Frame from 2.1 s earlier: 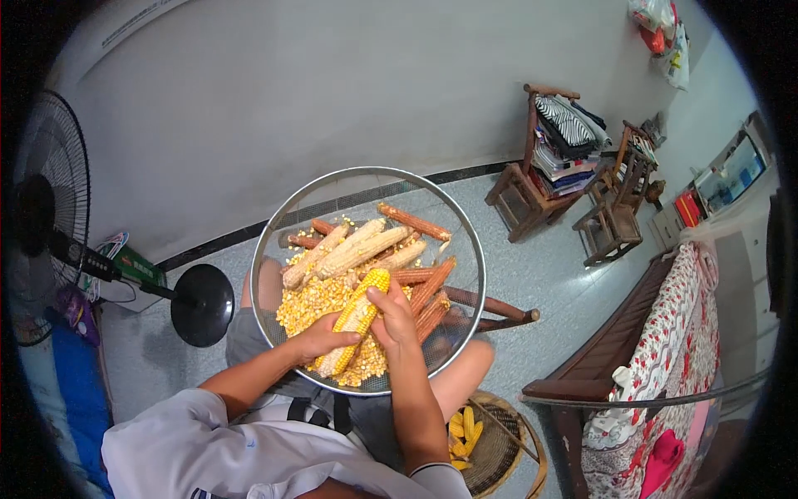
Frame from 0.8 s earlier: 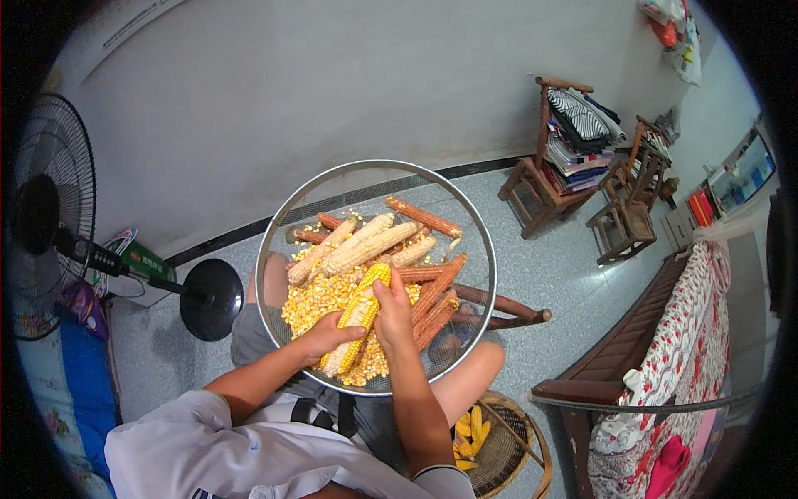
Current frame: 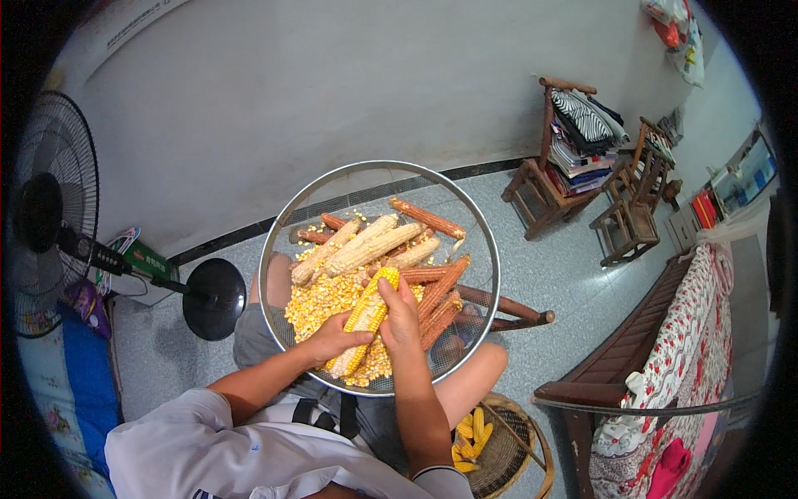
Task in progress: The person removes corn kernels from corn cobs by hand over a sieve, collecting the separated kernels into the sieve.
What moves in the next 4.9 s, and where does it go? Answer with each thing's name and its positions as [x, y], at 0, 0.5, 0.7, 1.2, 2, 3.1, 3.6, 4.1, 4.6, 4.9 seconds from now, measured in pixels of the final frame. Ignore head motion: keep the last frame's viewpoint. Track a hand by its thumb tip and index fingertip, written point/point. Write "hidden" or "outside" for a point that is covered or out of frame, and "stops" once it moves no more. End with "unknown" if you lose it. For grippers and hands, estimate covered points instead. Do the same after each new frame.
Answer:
partly shelled yellow corn cob: [364, 321] [366, 322] [364, 322] [364, 321] [367, 323] [368, 323] [366, 321] [366, 308] [386, 300] [378, 288]
right hand: [380, 283]/[380, 267] [390, 277]/[384, 267] [385, 280]/[380, 270] [385, 279]/[379, 267] [386, 277]/[381, 264] [391, 278]/[386, 266] [391, 278]/[389, 263] [390, 277]/[391, 258] [422, 271]/[410, 257] [398, 275]/[386, 266]

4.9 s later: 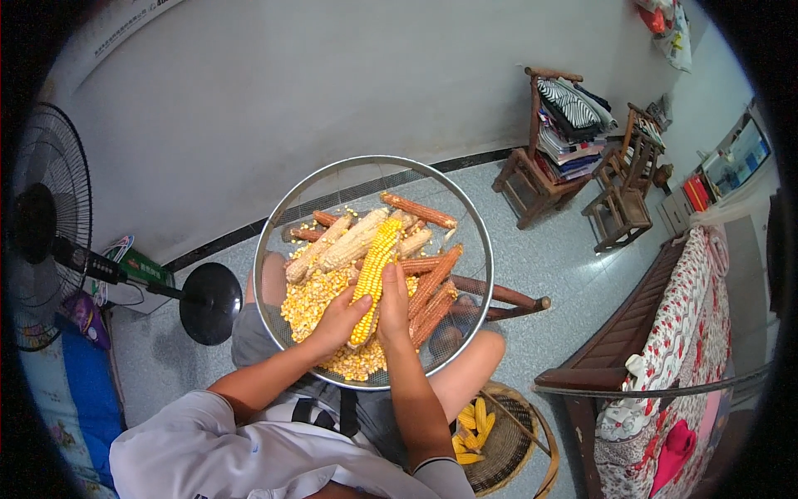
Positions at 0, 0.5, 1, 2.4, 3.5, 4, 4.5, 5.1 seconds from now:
partly shelled yellow corn cob: [372, 281] [370, 283] [368, 283] [361, 278] [355, 275] [352, 269] stops
left hand: [368, 295]/[373, 287] [367, 302]/[372, 292] [362, 300]/[371, 294] [342, 289]/[364, 289] [339, 279]/[361, 281] [336, 273]/[357, 272] stops
right hand: [391, 266]/[378, 258] [389, 266]/[371, 271] [390, 269]/[372, 271] [373, 275]/[366, 272] [361, 281]/[371, 262] [358, 287]/[369, 268] [359, 289]/[369, 269] [366, 285]/[371, 269]

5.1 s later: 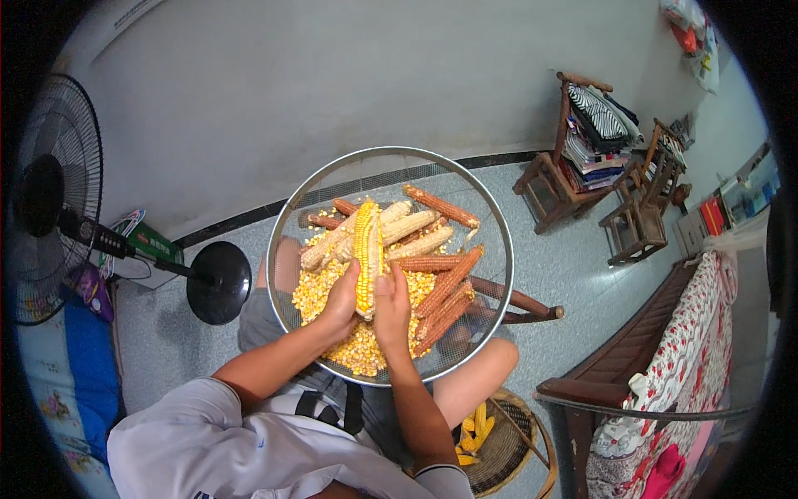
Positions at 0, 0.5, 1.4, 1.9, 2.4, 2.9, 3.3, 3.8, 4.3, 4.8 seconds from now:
partly shelled yellow corn cob: [368, 258] [369, 256] [374, 261] [388, 289] [389, 292] [384, 282] [383, 282] [379, 276] [375, 262] [378, 262]
left hand: [354, 261]/[378, 265] [353, 258]/[376, 262] [360, 267]/[381, 274] [376, 309]/[384, 298] [375, 310]/[384, 300] [371, 301]/[375, 295] [368, 294]/[383, 297] [360, 285]/[380, 290] [361, 275]/[375, 279] [366, 275]/[378, 279]
right hand: [384, 279]/[389, 263] [379, 285]/[386, 263] [387, 281]/[390, 267] [402, 271]/[403, 258] [418, 273]/[405, 263] [399, 274]/[412, 258] [401, 274]/[407, 260] [393, 281]/[406, 261] [376, 286]/[389, 266] [387, 279]/[393, 263]

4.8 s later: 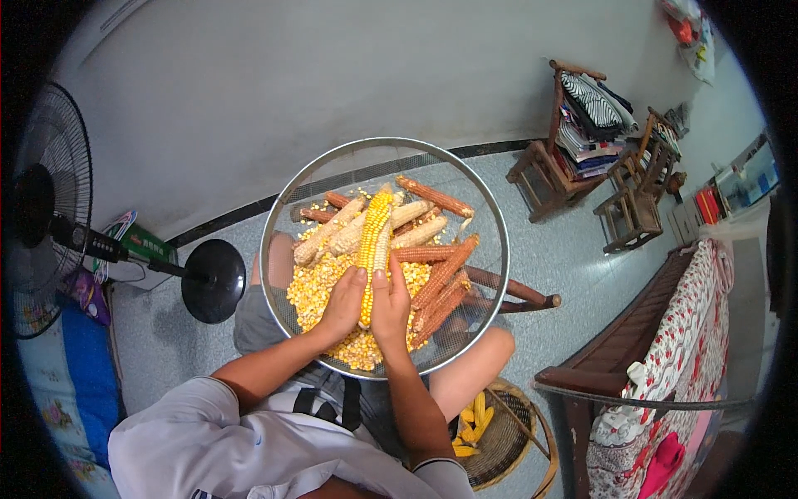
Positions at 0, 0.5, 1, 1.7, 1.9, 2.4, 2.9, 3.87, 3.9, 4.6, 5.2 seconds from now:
partly shelled yellow corn cob: [373, 256] [365, 248] [370, 246] [366, 249] [362, 245] [363, 246] [393, 290] [381, 287] [381, 287] [383, 275] [379, 265]
left hand: [361, 269]/[373, 273] [352, 259]/[371, 262] [356, 256]/[375, 260] [346, 250]/[372, 257] [347, 248]/[372, 253] [348, 252]/[369, 257] [374, 315]/[370, 299] [366, 304]/[365, 295] [366, 304]/[366, 295] [370, 296]/[368, 291] [365, 285]/[370, 282]
right hand: [382, 273]/[388, 256] [371, 279]/[382, 259] [387, 274]/[397, 254] [384, 280]/[386, 262] [382, 278]/[386, 257] [395, 275]/[391, 261] [418, 264]/[418, 248] [398, 268]/[408, 252] [400, 269]/[410, 253] [388, 271]/[404, 254] [383, 273]/[398, 255]

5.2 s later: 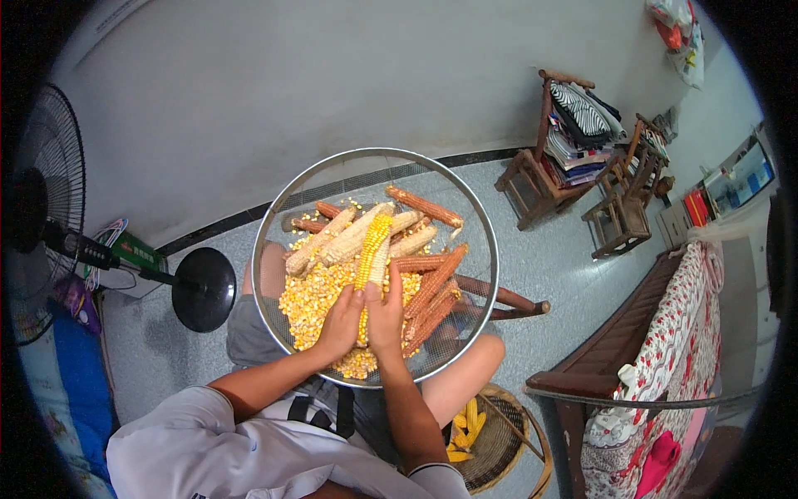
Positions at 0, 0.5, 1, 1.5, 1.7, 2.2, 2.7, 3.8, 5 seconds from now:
partly shelled yellow corn cob: [370, 274] [374, 275] [361, 264] [365, 264] [368, 259] [365, 257] [359, 257] [374, 259] [381, 311]
left hand: [357, 294]/[361, 291] [356, 288]/[367, 289] [348, 283]/[360, 277] [351, 282]/[359, 272] [351, 275]/[364, 270] [346, 272]/[366, 275] [340, 265]/[363, 269] [358, 281]/[360, 268] [369, 336]/[366, 310]
right hand: [374, 282]/[389, 264] [388, 286]/[392, 267] [385, 283]/[380, 270] [378, 283]/[378, 268] [387, 282]/[383, 267] [386, 284]/[389, 267] [379, 288]/[379, 272] [388, 280]/[387, 267] [425, 274]/[404, 268]

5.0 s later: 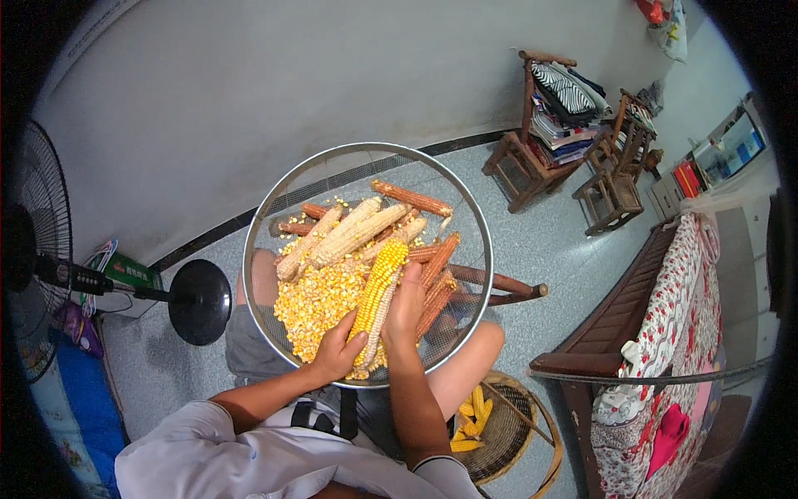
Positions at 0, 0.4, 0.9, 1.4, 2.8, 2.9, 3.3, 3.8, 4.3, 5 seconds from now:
partly shelled yellow corn cob: [375, 308] [368, 306] [366, 306] [365, 297] [303, 280] [303, 280] [286, 305] [240, 261] [255, 229] [300, 155]
round metal mesh sieve: [368, 266] [368, 266] [368, 266] [368, 266] [368, 266] [368, 266] [370, 266] [371, 269] [384, 276] [366, 279]
left hand: [365, 335]/[360, 308] [360, 330]/[360, 310] [361, 327]/[361, 309] [359, 326]/[361, 310] [293, 304]/[307, 296] [293, 304]/[307, 296] [292, 354]/[288, 318] [247, 293]/[244, 276] [251, 238]/[262, 239] [296, 166]/[302, 171]
right hand: [417, 267]/[394, 262] [381, 269]/[388, 252] [388, 274]/[389, 262] [375, 278]/[388, 263] [346, 339]/[330, 306] [347, 325]/[332, 294] [453, 224]/[470, 199] [494, 270]/[498, 277] [504, 306]/[501, 312] [405, 394]/[408, 388]

